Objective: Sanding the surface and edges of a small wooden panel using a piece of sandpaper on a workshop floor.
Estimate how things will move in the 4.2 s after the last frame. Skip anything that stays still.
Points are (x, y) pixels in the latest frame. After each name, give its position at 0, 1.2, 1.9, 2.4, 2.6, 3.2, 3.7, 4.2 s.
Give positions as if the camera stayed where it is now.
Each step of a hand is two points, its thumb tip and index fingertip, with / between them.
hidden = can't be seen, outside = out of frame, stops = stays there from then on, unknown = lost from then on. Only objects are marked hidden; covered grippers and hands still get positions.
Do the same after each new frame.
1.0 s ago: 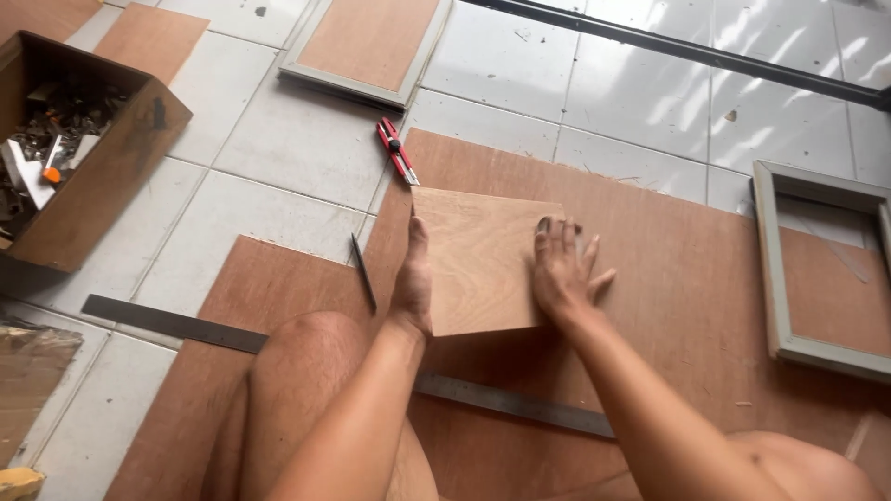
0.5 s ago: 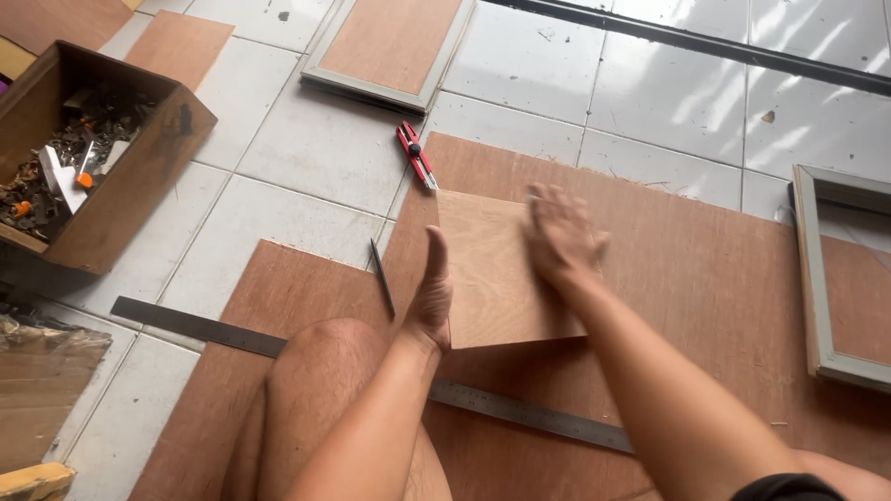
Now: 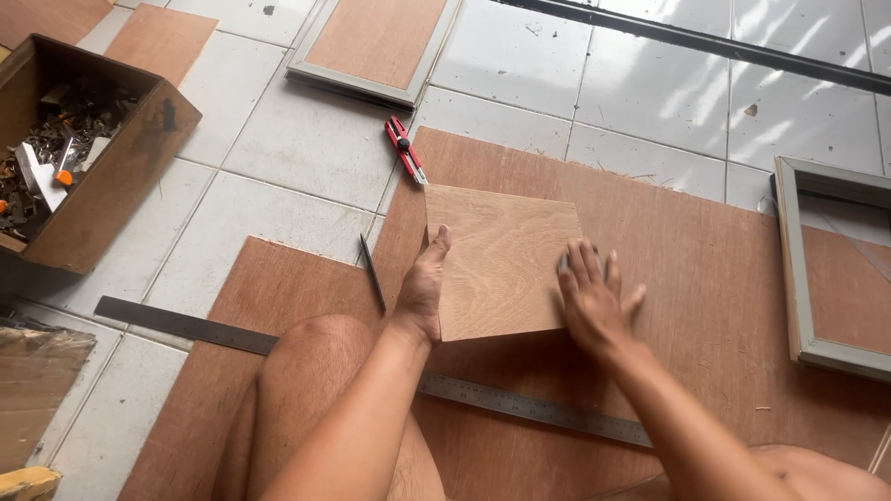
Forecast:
small square plywood panel: (505, 263) (620, 258) (546, 283) (542, 292) (532, 287) (525, 279) (508, 290) (507, 291)
piece of gray sandpaper: (567, 260) (737, 327) (624, 301) (477, 274) (474, 263) (498, 276) (561, 269) (567, 268)
left hand: (452, 227)/(461, 219) (565, 272)/(566, 259) (481, 272)/(439, 232) (486, 253)/(489, 237) (484, 243)/(490, 228) (446, 232)/(454, 215) (458, 247)/(457, 228) (440, 247)/(437, 228)
right hand: (565, 268)/(572, 243) (719, 359)/(730, 321) (625, 347)/(622, 285) (468, 297)/(478, 245) (450, 286)/(471, 242) (484, 298)/(505, 255) (546, 279)/(570, 256) (557, 276)/(576, 255)

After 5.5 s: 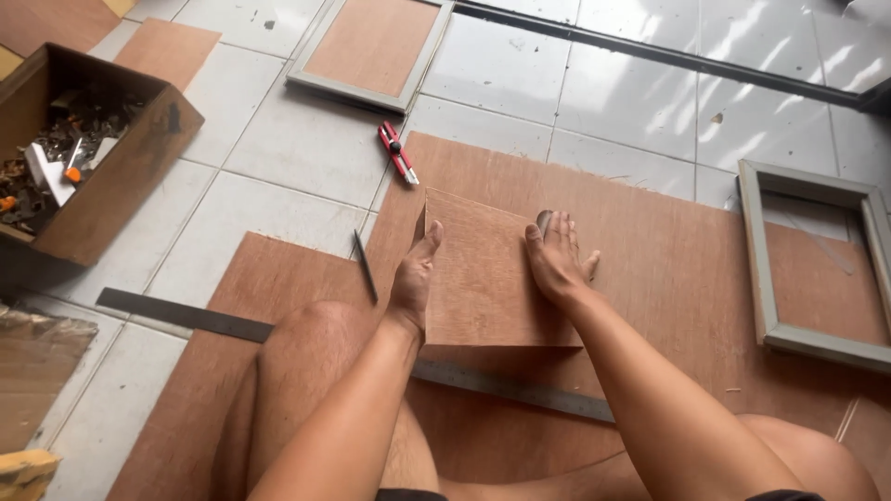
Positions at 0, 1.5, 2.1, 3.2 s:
piece of gray sandpaper: (544, 224) (467, 270) (526, 273) (476, 250)
left hand: (436, 235)/(438, 222) (424, 231)/(417, 207) (429, 223)/(417, 195) (420, 229)/(410, 221)
right hand: (528, 222)/(555, 212) (446, 294)/(474, 251) (505, 287)/(534, 259) (455, 271)/(479, 233)

